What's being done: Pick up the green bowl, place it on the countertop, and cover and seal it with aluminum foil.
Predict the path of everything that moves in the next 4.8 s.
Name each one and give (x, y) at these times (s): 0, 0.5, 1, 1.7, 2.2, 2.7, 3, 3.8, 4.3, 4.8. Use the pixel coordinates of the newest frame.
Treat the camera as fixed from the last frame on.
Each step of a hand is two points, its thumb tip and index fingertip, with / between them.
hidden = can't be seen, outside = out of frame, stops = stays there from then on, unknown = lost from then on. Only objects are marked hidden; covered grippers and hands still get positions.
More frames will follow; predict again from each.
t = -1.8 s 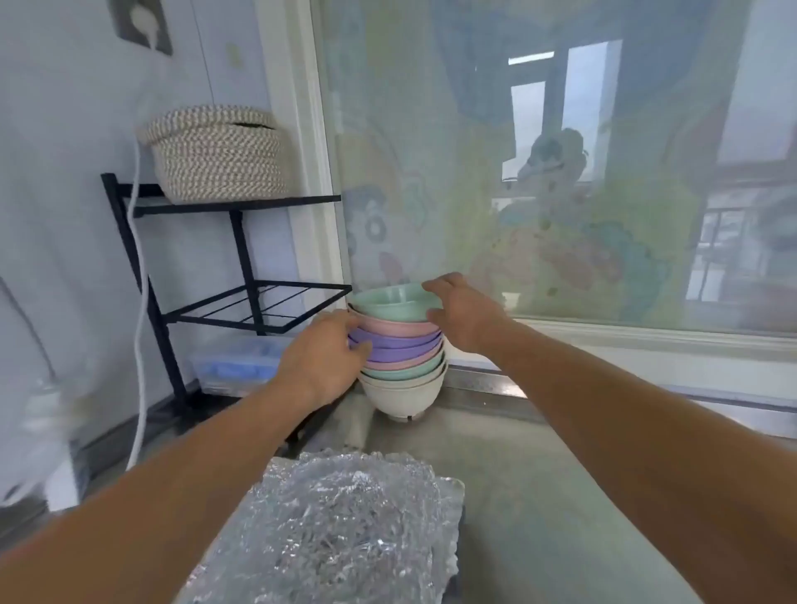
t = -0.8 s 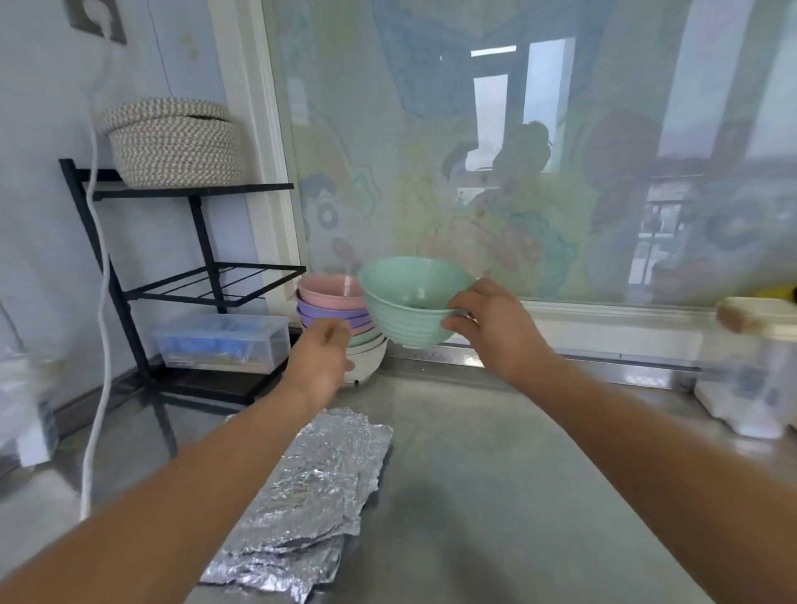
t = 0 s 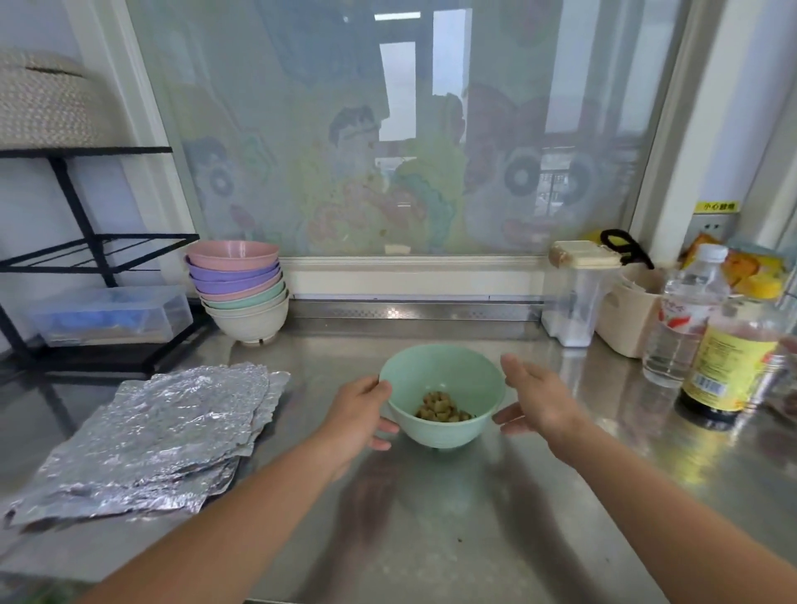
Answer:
mint green ribbed bowl: (442, 395) (432, 416) (432, 416) (432, 416) (432, 416) (432, 416) (432, 416) (432, 416) hidden hidden
crinkled aluminum foil sheet: (172, 421) (172, 421) (172, 421) (179, 418) (166, 392) (386, 375) (431, 404) (439, 392) (445, 400) (438, 410)
left hand: (388, 381)/(396, 382) (366, 386)/(376, 390) (172, 410)/(180, 410) (157, 453)/(159, 442) (99, 391)/(73, 387) (309, 339)/(312, 367) (355, 361)/(359, 390) (413, 336)/(412, 315) (447, 411)/(432, 342) (439, 468)/(428, 353)
right hand: (504, 357)/(497, 369) (503, 373)/(498, 399) (274, 359)/(292, 377) (228, 405)/(257, 391) (229, 373)/(241, 377) (460, 336)/(465, 364) (500, 363)/(511, 398) (475, 327)/(480, 303) (468, 344)/(478, 328) (433, 384)/(445, 339)

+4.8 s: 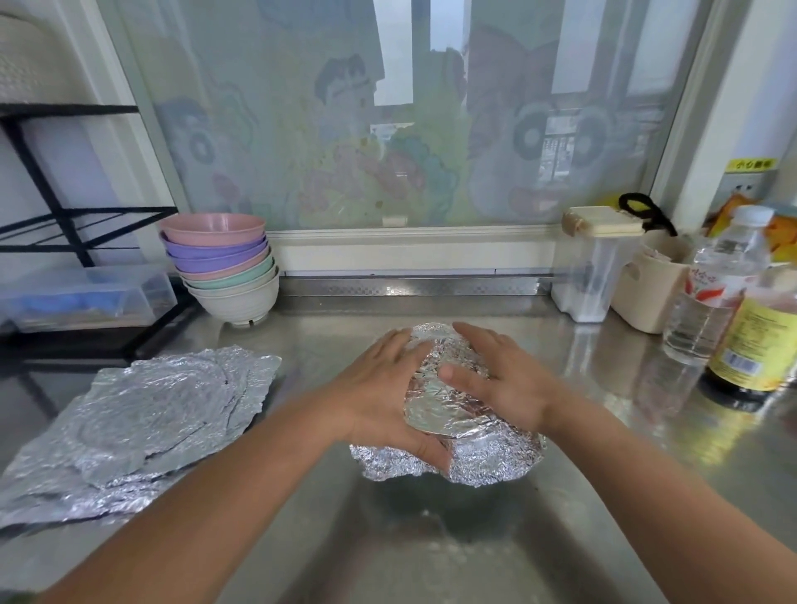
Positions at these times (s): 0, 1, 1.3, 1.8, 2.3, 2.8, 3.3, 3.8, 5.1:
crinkled aluminum foil sheet: (445, 401) (447, 400) (450, 400) (438, 405) (442, 398) (449, 392) (447, 396) (448, 395) (453, 383)
left hand: (447, 466)/(433, 336) (449, 367)/(403, 305) (478, 430)/(415, 338) (420, 357)/(367, 327) (396, 356)/(385, 339) (504, 412)/(421, 352) (413, 356)/(369, 334) (396, 346)/(400, 344) (460, 432)/(462, 416)
right hand: (439, 372)/(452, 320) (458, 321)/(445, 288) (432, 339)/(426, 326) (452, 322)/(445, 309) (481, 326)/(454, 349) (433, 323)/(424, 328) (494, 299)/(486, 301) (476, 316)/(463, 325) (502, 420)/(490, 404)

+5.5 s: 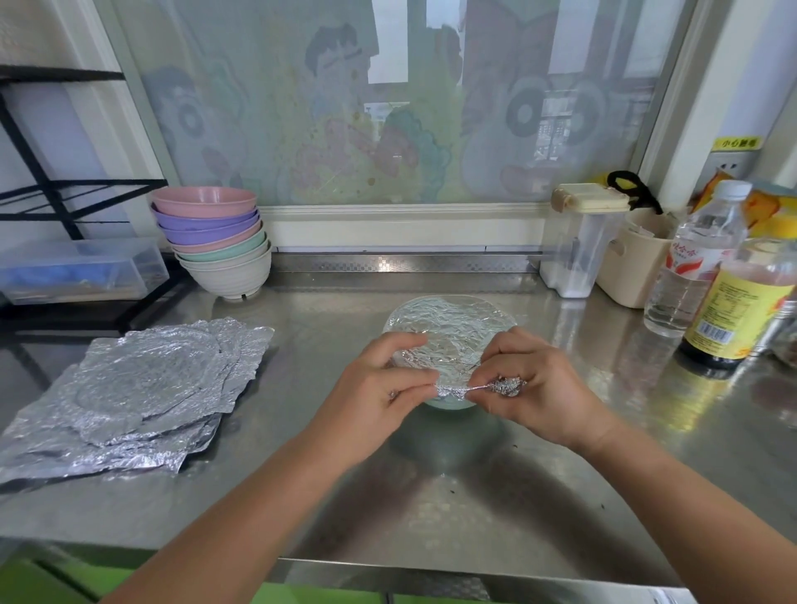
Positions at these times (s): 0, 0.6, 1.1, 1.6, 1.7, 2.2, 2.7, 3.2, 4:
left hand: (435, 384)/(440, 374) (433, 372)/(433, 351) (439, 373)/(440, 365) (436, 370)/(429, 369) (443, 376)/(437, 369) (452, 378)/(441, 370) (460, 376)/(453, 372) (450, 378)/(445, 371) (431, 378)/(423, 375)
right hand: (466, 389)/(469, 385) (445, 383)/(443, 380) (463, 383)/(459, 363) (455, 385)/(453, 376) (453, 383)/(450, 375) (468, 376)/(464, 372) (470, 378)/(466, 371) (468, 371)/(464, 368) (467, 378)/(463, 371)

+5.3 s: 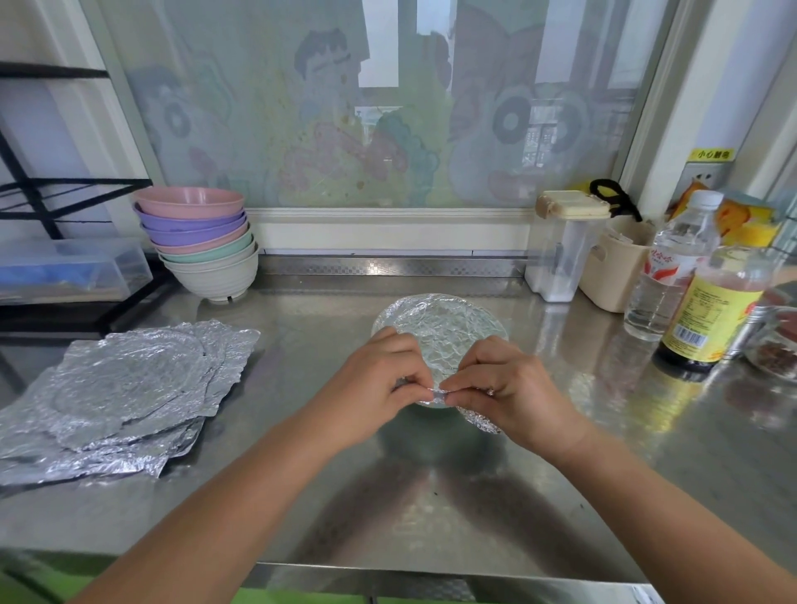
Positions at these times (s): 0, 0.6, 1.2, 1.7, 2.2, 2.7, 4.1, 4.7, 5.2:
crinkled aluminum foil sheet: (438, 341) (438, 352) (440, 353) (444, 348) (434, 349) (435, 346) (443, 352) (443, 365) (434, 365)
left hand: (438, 393)/(429, 389) (423, 393)/(410, 384) (428, 394)/(413, 378) (440, 394)/(434, 387) (437, 425)/(416, 389) (456, 420)/(419, 383) (443, 419)/(395, 304) (455, 433)/(398, 293) (442, 431)/(362, 308)
right hand: (443, 395)/(440, 385) (453, 391)/(454, 381) (472, 383)/(471, 365) (454, 385)/(456, 382) (435, 397)/(441, 390) (435, 397)/(444, 388) (449, 421)/(481, 332) (450, 435)/(482, 299) (476, 277)/(438, 303)

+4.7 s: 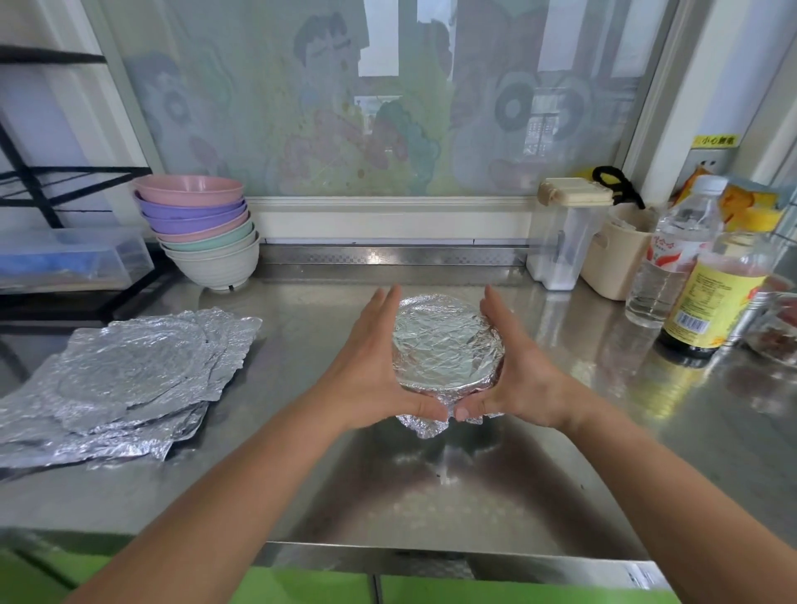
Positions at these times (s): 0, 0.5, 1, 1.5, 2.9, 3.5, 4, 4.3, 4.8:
crinkled aluminum foil sheet: (445, 350) (435, 350) (433, 352) (434, 352) (431, 351) stops
left hand: (456, 416)/(399, 278) (443, 414)/(364, 294) (430, 418)/(359, 306) (374, 284)/(395, 298) (419, 418)/(390, 318) (424, 409)/(371, 311) (437, 413)/(372, 301) (433, 419)/(387, 308) (439, 381)/(428, 380)
right hand: (451, 418)/(483, 285) (478, 263)/(439, 290) (494, 274)/(446, 306) (509, 297)/(481, 300) (462, 421)/(446, 332) (444, 415)/(497, 310) (433, 409)/(485, 305) (437, 416)/(485, 304) (461, 379)/(458, 373)

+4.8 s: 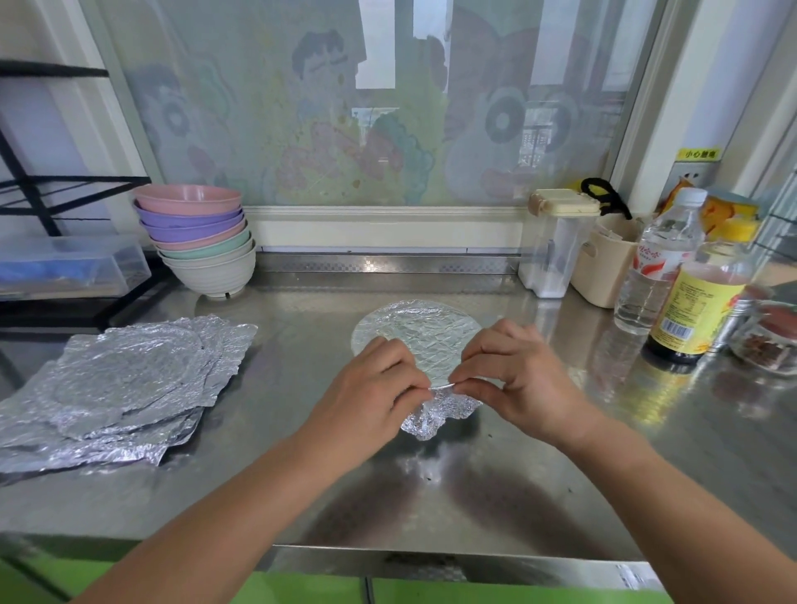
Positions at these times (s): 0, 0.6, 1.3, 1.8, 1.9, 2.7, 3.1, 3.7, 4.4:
left hand: (430, 385)/(420, 384) (417, 400)/(406, 384) (421, 395)/(409, 392) (425, 395)/(413, 393) (419, 396)/(409, 392) (425, 403)/(416, 397) (422, 404)/(412, 398) (436, 408)/(427, 401) (430, 402)/(416, 400)
right hand: (451, 384)/(449, 378) (439, 386)/(441, 384) (438, 392)/(441, 384) (430, 392)/(436, 386) (435, 392)/(440, 383) (428, 395)/(431, 390) (432, 389)/(437, 388) (427, 394)/(434, 391) (435, 393)/(440, 388)

